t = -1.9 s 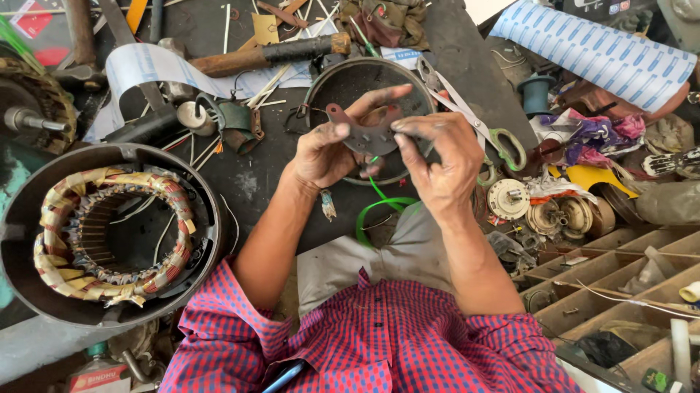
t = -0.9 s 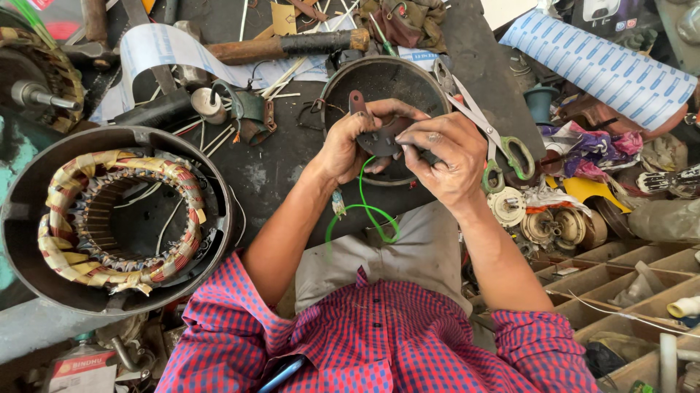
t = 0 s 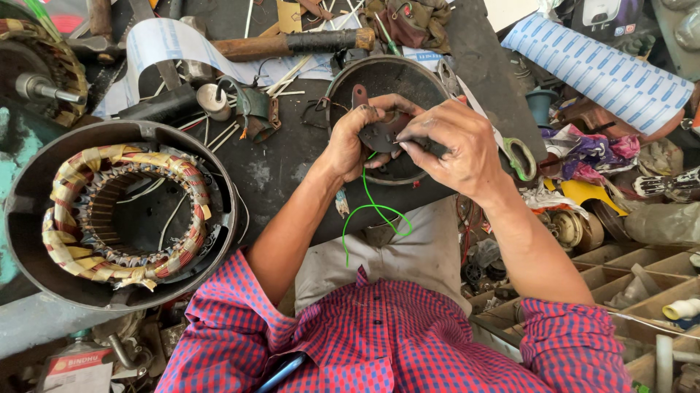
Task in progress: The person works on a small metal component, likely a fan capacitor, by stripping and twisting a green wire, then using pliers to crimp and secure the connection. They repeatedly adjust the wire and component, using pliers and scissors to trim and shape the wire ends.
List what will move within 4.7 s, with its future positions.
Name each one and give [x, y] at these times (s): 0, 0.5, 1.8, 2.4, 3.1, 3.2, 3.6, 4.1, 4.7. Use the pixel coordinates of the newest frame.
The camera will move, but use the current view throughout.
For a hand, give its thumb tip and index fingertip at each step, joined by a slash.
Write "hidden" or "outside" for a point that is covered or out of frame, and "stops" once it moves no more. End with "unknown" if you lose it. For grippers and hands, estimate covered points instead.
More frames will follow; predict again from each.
left hand: [378, 109]/[417, 114] [382, 113]/[414, 116] [378, 110]/[408, 115] [377, 109]/[411, 117] [373, 105]/[413, 115] [372, 104]/[411, 114] [371, 101]/[407, 113] [373, 106]/[411, 113] [360, 92]/[406, 109]
right hand: [406, 146]/[407, 135] [410, 144]/[405, 135] [404, 141]/[402, 117] [400, 144]/[391, 127] [394, 139]/[398, 132] [395, 139]/[396, 132] [399, 136]/[408, 111] [400, 139]/[389, 120] [399, 145]/[402, 129]

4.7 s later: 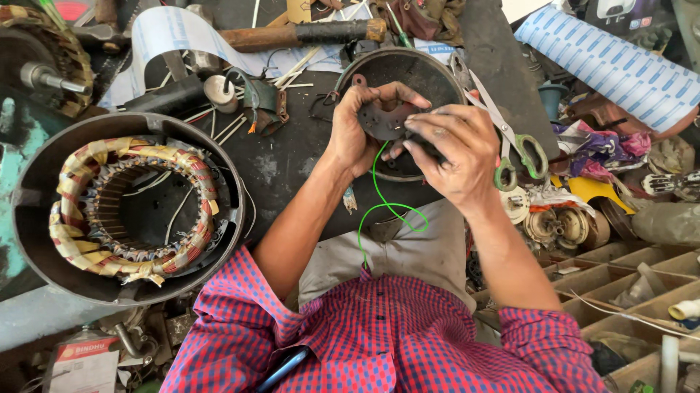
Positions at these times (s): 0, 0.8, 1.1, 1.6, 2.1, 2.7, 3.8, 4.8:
dark curved terminal plate: [383, 121] [388, 125] [404, 139] [411, 212] [410, 246] [421, 268] [423, 276] [432, 272]
green wire: [387, 204] [396, 216] [445, 243] [483, 296] [503, 310] [483, 349] [437, 331] [443, 324]
left hand: [370, 84]/[417, 103] [368, 79]/[431, 95] [367, 119]/[433, 126] [407, 235]/[389, 168] [411, 258]/[390, 209] [419, 281]/[394, 238] [419, 287]/[386, 251] [425, 302]/[398, 246]
right hand: [408, 140]/[413, 124] [410, 132]/[411, 123] [425, 142]/[434, 132] [432, 209]/[437, 196] [430, 238]/[437, 226] [444, 273]/[455, 247] [431, 270]/[451, 264] [434, 271]/[448, 269]

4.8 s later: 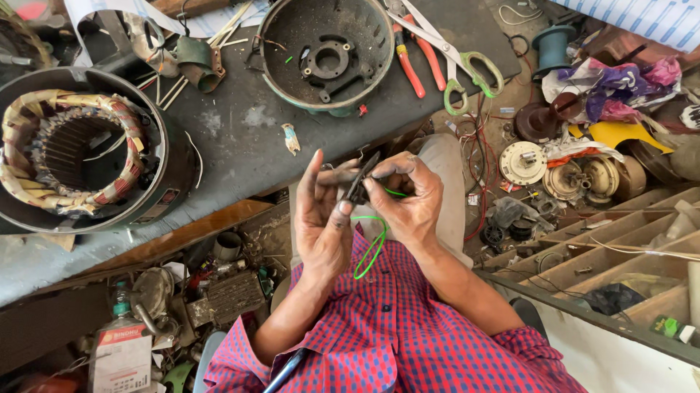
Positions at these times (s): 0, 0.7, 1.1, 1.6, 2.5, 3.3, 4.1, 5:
dark curved terminal plate: [360, 179] [367, 177] [370, 179] [367, 185] [386, 235] [375, 254] [330, 236] [327, 238]
green wire: [381, 231] [386, 230] [395, 252] [408, 250] [433, 276] [428, 286] [392, 276] [390, 265]
left hand: [350, 205]/[320, 155] [363, 204]/[337, 155] [376, 215]/[345, 174] [371, 214]/[346, 186] [391, 242]/[362, 173] [373, 250]/[375, 200] [318, 236]/[337, 178] [314, 233]/[337, 176]
right hand: [368, 182]/[379, 176] [374, 178]/[384, 172] [378, 187]/[387, 173] [380, 190]/[389, 177] [404, 228]/[395, 215] [387, 242]/[376, 229] [353, 243]/[338, 216] [345, 233]/[322, 224]

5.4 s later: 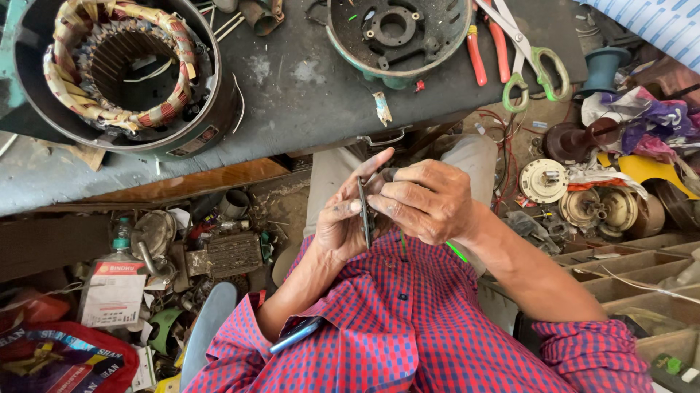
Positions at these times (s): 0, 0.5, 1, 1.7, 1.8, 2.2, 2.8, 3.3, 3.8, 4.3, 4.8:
dark curved terminal plate: [364, 213] [365, 213] [356, 213] [350, 206] [350, 206] [354, 213] [355, 216] stops
green wire: [454, 250] [442, 211] [432, 219] [424, 211] [425, 212] [435, 234] [429, 234] [427, 235] [394, 235] [444, 230] [445, 231]
red-handled pliers: [483, 33] [483, 33] [477, 24] [540, 68] [518, 95] [441, 205] [436, 207] [439, 210] [436, 205] stops
left hand: [359, 204]/[388, 152] [359, 207]/[388, 152] [349, 208]/[379, 153] [340, 202]/[373, 145] [340, 202]/[373, 145] [346, 210]/[379, 152] [344, 212]/[380, 154] [348, 211]/[381, 156] [350, 211]/[384, 155] [347, 212]/[382, 157] [347, 214]/[384, 161]
right hand: [382, 208]/[370, 196] [427, 146]/[434, 125] [472, 63]/[492, 42] [513, 145]/[526, 138] [498, 163]/[491, 148] [475, 192]/[458, 175] [473, 198]/[449, 179] [486, 205]/[458, 180] [472, 201]/[452, 180] [481, 196]/[446, 179] [471, 211]/[461, 195]

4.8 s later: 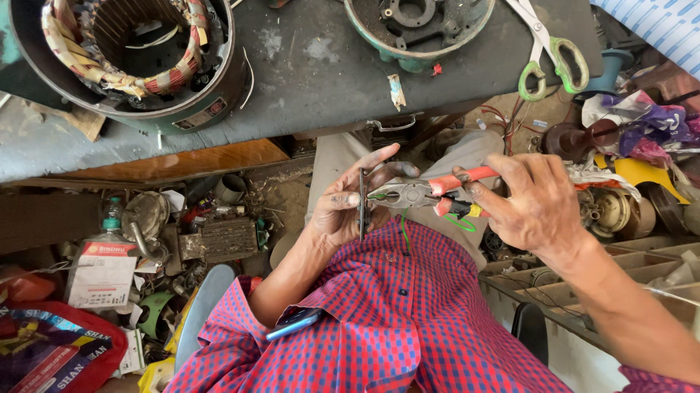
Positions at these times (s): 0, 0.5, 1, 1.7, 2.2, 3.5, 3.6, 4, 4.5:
dark curved terminal plate: [362, 204] [370, 211] [376, 217] [367, 209] [367, 210] [375, 209] stops
green wire: [455, 221] [439, 238] [452, 244] [417, 223] [418, 222] [418, 219] [454, 170] [441, 166] [409, 228]
red-handled pliers: [443, 194] [450, 208] [458, 217] [465, 191] [458, 195] [459, 200] [459, 199] [454, 197] [452, 210]
left hand: [356, 199]/[395, 146] [366, 209]/[407, 159] [373, 217]/[419, 167] [361, 203]/[401, 153] [361, 204]/[398, 153] [370, 204]/[409, 156] [370, 203]/[415, 152] [369, 194]/[410, 149] [372, 199]/[409, 151]
right hand: [480, 202]/[471, 185] [503, 222]/[484, 208] [501, 223]/[491, 218] [516, 181]/[507, 172] [493, 176]/[491, 162] [500, 194]/[496, 175] [495, 194]/[495, 175] [496, 197]/[492, 181] [499, 231]/[480, 210]

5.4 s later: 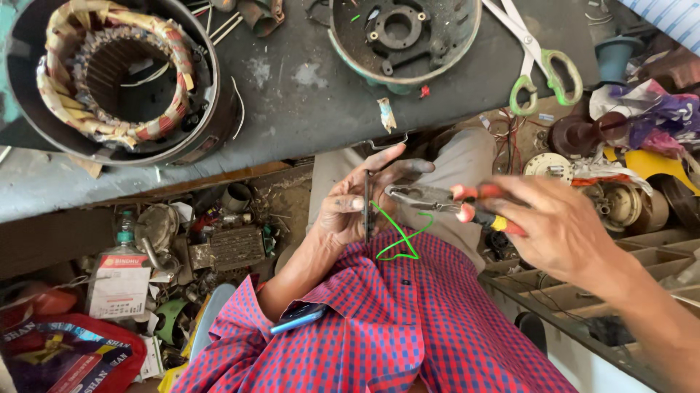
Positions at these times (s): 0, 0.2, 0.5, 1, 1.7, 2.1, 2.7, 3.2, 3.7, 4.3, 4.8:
dark curved terminal plate: [367, 206] [366, 199] [364, 192] [364, 186] [358, 177] [355, 174] [355, 177] [358, 182] [363, 190] [351, 175] [353, 177]
green wire: [404, 239] [404, 232] [402, 226] [405, 226] [428, 202] [435, 186] [447, 177] [455, 173] [459, 173] [410, 122] [406, 123]
red-handled pliers: [462, 203] [458, 193] [452, 183] [448, 177] [442, 175] [440, 174] [441, 177] [444, 180] [448, 184] [531, 89] [494, 42]
left hand: [360, 206]/[402, 148] [360, 194]/[402, 137] [357, 188]/[402, 131] [355, 180]/[397, 126] [350, 169]/[395, 119] [350, 166]/[394, 115] [353, 172]/[398, 120] [353, 181]/[403, 130] [362, 189]/[408, 140] [344, 168]/[383, 120] [349, 170]/[382, 123]
right hand: [499, 222]/[482, 201] [497, 193]/[495, 176] [489, 177]/[479, 157] [480, 174]/[487, 177] [471, 176]/[478, 164] [489, 184]/[481, 163] [489, 188]/[481, 169] [488, 191]/[477, 171] [492, 191]/[483, 175] [538, 120]/[550, 104] [497, 69]/[512, 35]

